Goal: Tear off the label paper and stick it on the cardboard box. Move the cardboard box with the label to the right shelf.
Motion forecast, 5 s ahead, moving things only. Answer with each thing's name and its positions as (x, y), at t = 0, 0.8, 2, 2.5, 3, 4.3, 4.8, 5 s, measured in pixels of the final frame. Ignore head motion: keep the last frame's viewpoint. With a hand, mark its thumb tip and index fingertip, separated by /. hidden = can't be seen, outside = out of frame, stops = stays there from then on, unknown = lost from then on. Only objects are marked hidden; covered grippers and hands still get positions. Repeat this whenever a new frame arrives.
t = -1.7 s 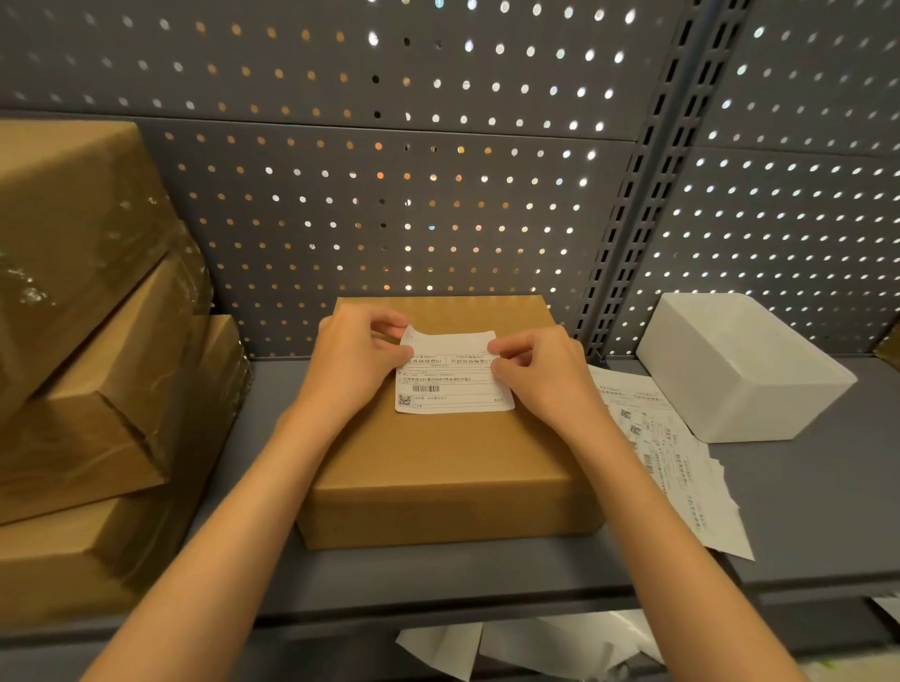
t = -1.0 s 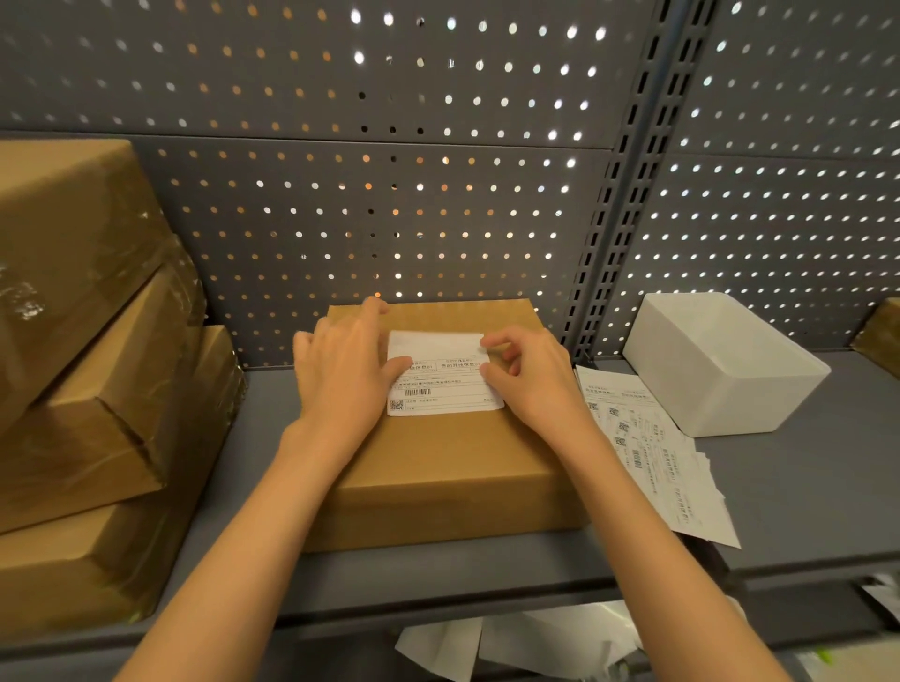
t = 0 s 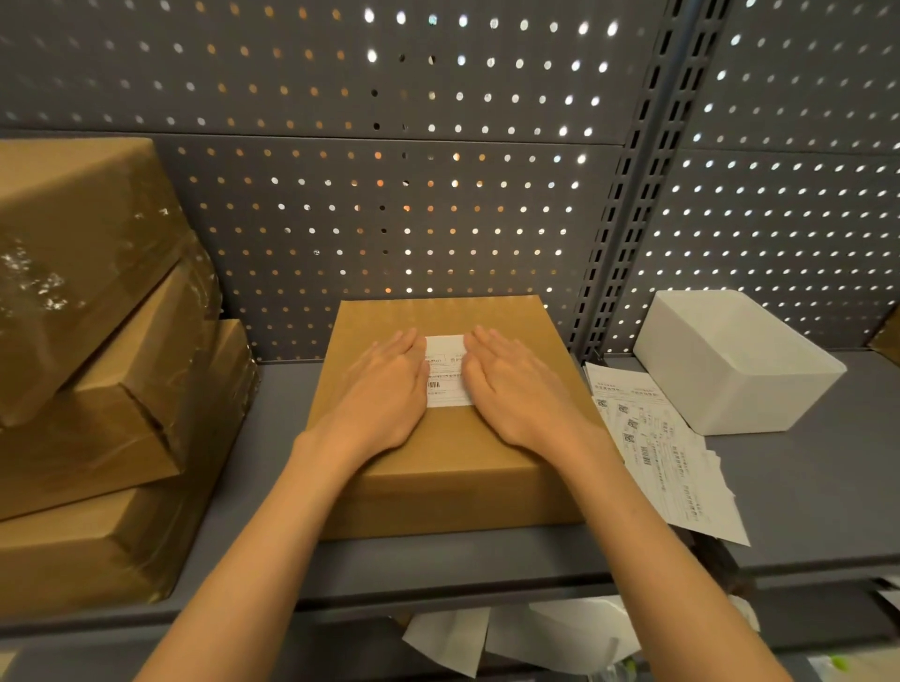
brown cardboard box: (450, 419) (450, 419) (450, 419) (450, 419) (453, 421) outside outside outside
white shipping label: (446, 370) (449, 367) outside stops
left hand: (427, 355)/(425, 326) (436, 385)/(438, 347) (403, 430)/(404, 375) (353, 400)/(299, 370) (361, 405)/(345, 397) outside outside outside
right hand: (465, 353)/(464, 325) (459, 387)/(459, 349) (517, 417)/(508, 372) (553, 390)/(587, 346) (547, 407)/(564, 381) outside outside outside

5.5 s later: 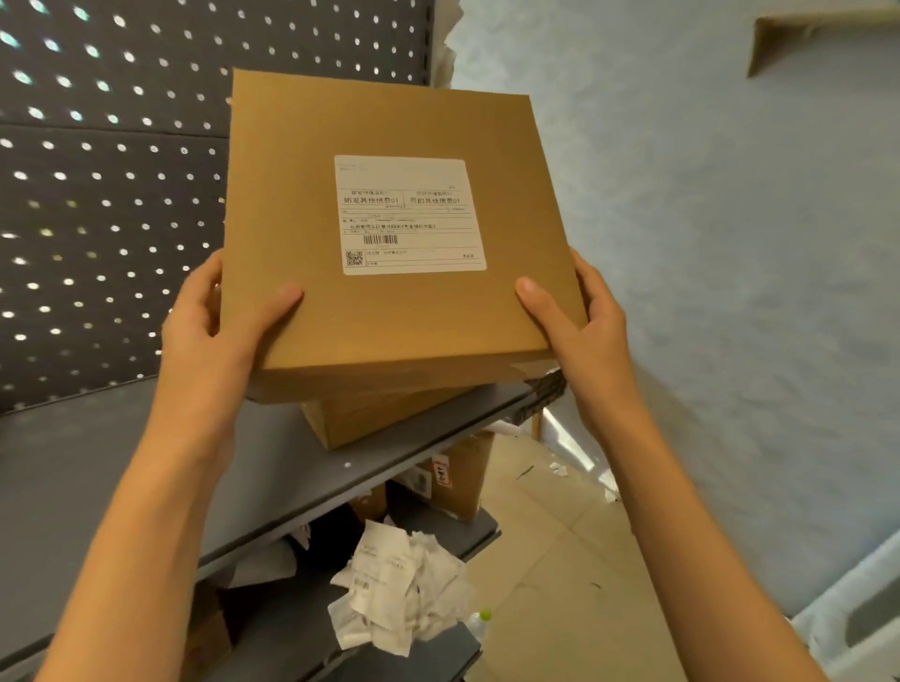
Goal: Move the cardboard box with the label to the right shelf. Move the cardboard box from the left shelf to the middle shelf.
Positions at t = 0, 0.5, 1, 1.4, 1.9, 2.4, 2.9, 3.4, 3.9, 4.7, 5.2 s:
brown cardboard box: (401, 236) (380, 253) (363, 293) (351, 302) (345, 303) (341, 300) (344, 268) stops
left hand: (286, 280)/(251, 237) (367, 284)/(329, 240) (354, 277)/(341, 257) (341, 257)/(307, 264) (320, 255)/(287, 264) (344, 251)/(284, 242) (300, 337)/(270, 344) outside unknown
right hand: (519, 277)/(554, 237) (503, 247)/(507, 226) (493, 243)/(485, 233) (475, 238)/(466, 237) (463, 236)/(454, 240) (481, 227)/(480, 216) (435, 290)/(441, 270) (202, 438)/(211, 403) unknown

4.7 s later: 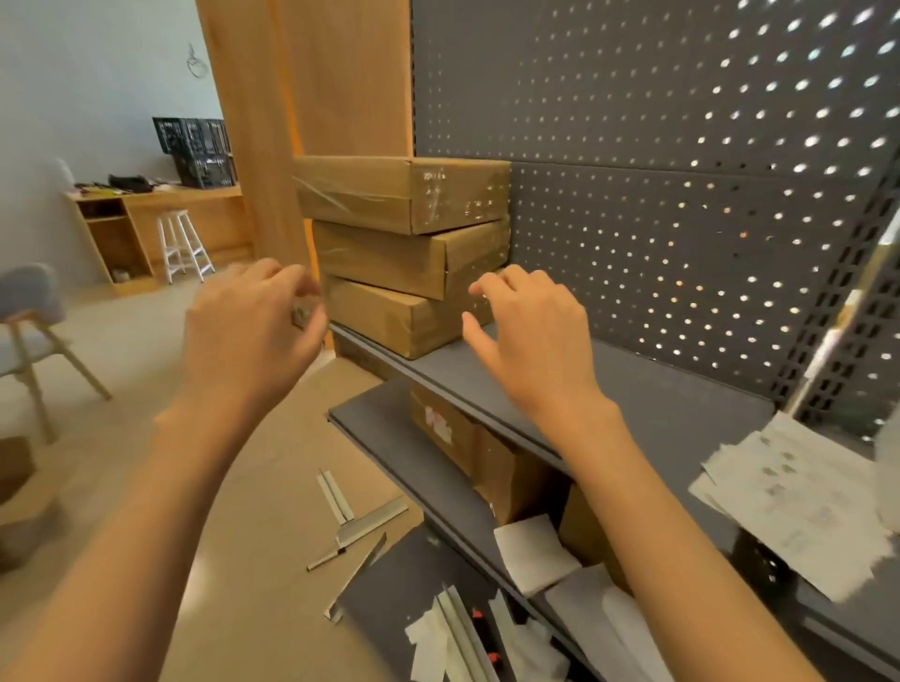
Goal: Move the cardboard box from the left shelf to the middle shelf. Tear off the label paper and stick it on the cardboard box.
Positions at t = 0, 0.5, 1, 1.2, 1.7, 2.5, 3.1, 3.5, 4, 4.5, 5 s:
taped brown cardboard box: (404, 193) (404, 193) (405, 201) (405, 203) (406, 187) (569, 213) (585, 354) stops
left hand: (323, 296)/(309, 289) (304, 201)/(298, 199) (313, 135)/(312, 133) (325, 144)/(328, 157) (320, 136)/(331, 144) (471, 174)/(476, 168) (504, 321)/(509, 297) (521, 331)/(515, 303) (522, 320)/(520, 299) (574, 309)/(579, 293) (678, 364)/(678, 353)
right hand: (470, 313)/(484, 301) (405, 205)/(416, 200) (415, 143)/(454, 158) (392, 138)/(443, 175) (421, 147)/(449, 156) (650, 206)/(716, 195) (667, 375)/(709, 358) (666, 382)/(705, 372) (679, 380)/(708, 362) (780, 416)/(814, 396) (850, 480)/(871, 447)

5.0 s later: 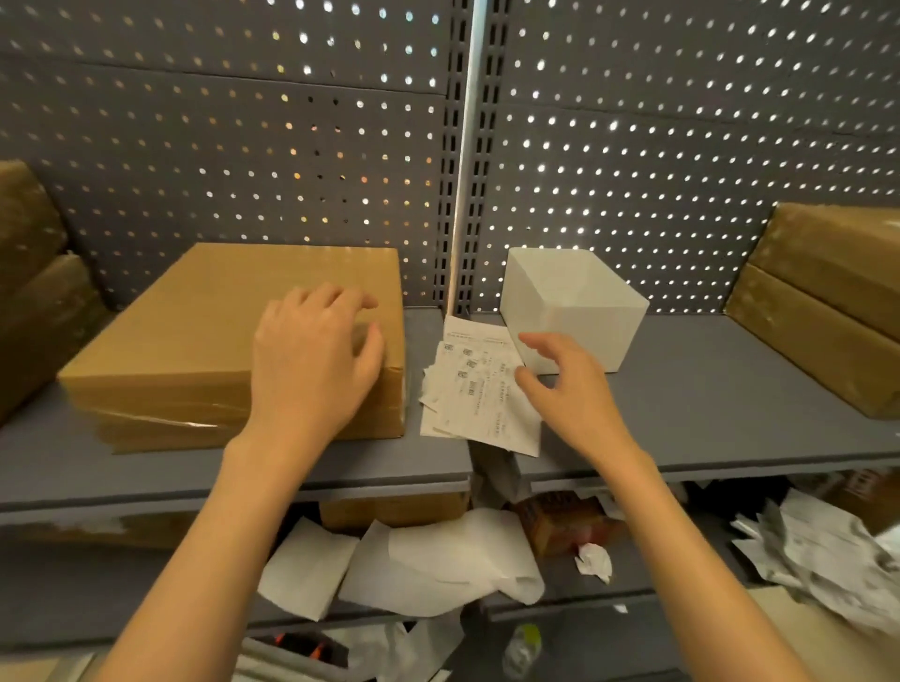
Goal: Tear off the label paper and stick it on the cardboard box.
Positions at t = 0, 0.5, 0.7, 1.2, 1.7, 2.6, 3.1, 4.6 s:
white shipping label: (487, 398) (487, 398) (487, 398) (506, 407) (521, 366) (508, 352) (515, 359) (515, 372)
left hand: (372, 322)/(366, 308) (511, 379)/(502, 344) (504, 398)/(491, 359) (506, 385)/(493, 341) (537, 323)/(527, 318) (511, 299)/(504, 295) (512, 303)/(508, 299) (516, 305)/(523, 313)
right hand: (519, 360)/(518, 327) (510, 410)/(515, 361) (515, 415)/(520, 360) (537, 381)/(520, 349) (555, 313)/(550, 296) (551, 306)/(540, 318) (544, 307)/(535, 329) (524, 309)/(513, 294)

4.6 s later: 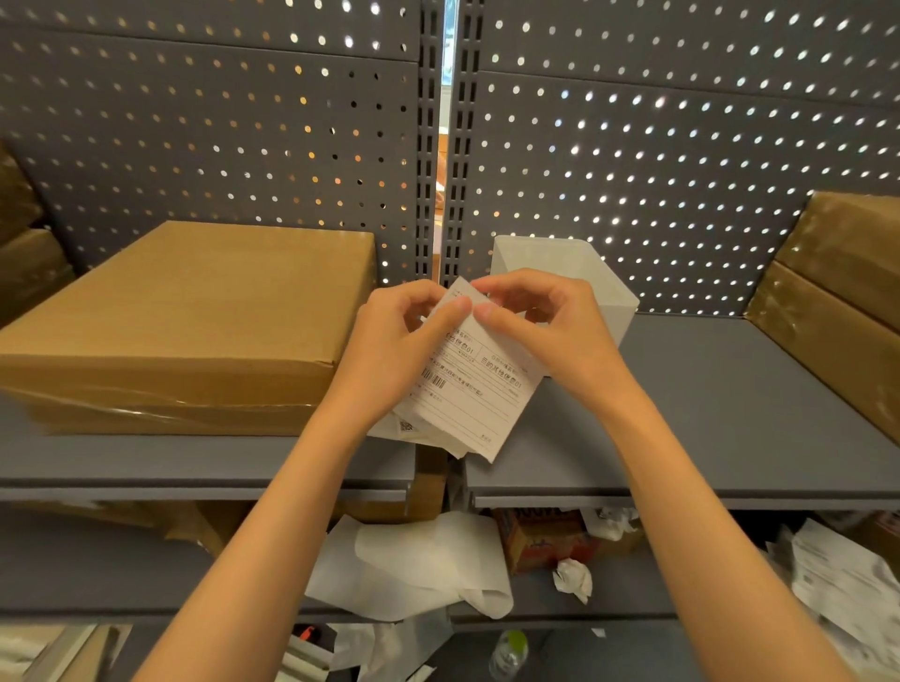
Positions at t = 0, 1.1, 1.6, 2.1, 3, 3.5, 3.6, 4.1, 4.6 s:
white shipping label: (471, 373) (472, 389) (473, 387) (474, 382) (464, 376) (468, 389) (468, 393) (470, 386) (478, 388)
left hand: (467, 298)/(477, 308) (475, 305)/(487, 320) (480, 302)/(490, 318) (474, 299)/(485, 313) (474, 298)/(487, 290) (473, 301)/(483, 298) (470, 300)/(480, 297) (467, 292)/(465, 288) (468, 292)/(470, 290)
right hand: (477, 303)/(465, 285) (477, 305)/(463, 293) (482, 301)/(469, 294) (479, 300)/(464, 293) (472, 300)/(461, 312) (468, 302)/(464, 332) (472, 301)/(463, 336) (479, 309)/(459, 288) (470, 319)/(461, 288)

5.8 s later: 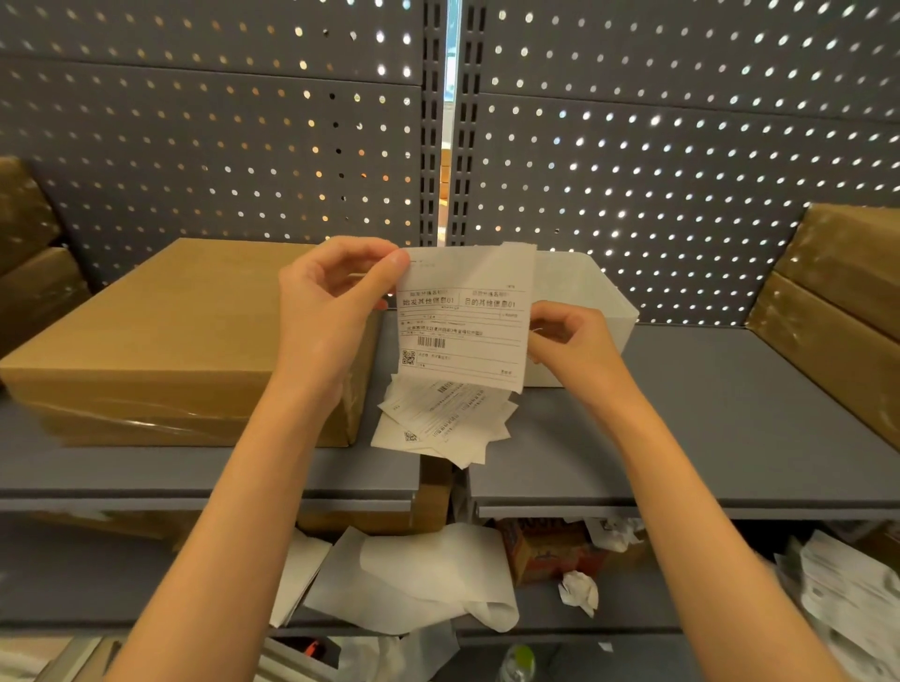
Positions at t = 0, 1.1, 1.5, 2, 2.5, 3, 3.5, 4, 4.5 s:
white shipping label: (463, 316) (386, 258) (362, 240) (323, 228) (375, 252) (421, 266) (394, 266) (257, 253) (201, 247)
translucent label backing paper: (525, 307) (480, 286) (476, 277) (492, 281) (601, 241) hidden hidden hidden hidden
left hand: (404, 253)/(404, 251) (305, 208)/(305, 208) (274, 189)/(274, 189) (231, 179)/(232, 180) (300, 198)/(300, 198) (354, 208)/(356, 207) (321, 201)/(321, 197) (181, 220)/(169, 177) (146, 223)/(150, 189)
right hand: (502, 327)/(491, 319) (520, 309)/(520, 311) (531, 302)/(531, 304) (564, 286)/(561, 290) (636, 225)/(636, 231) (594, 261)/(586, 252) (456, 246)/(461, 244) (330, 226)/(314, 212) (255, 227)/(242, 202)

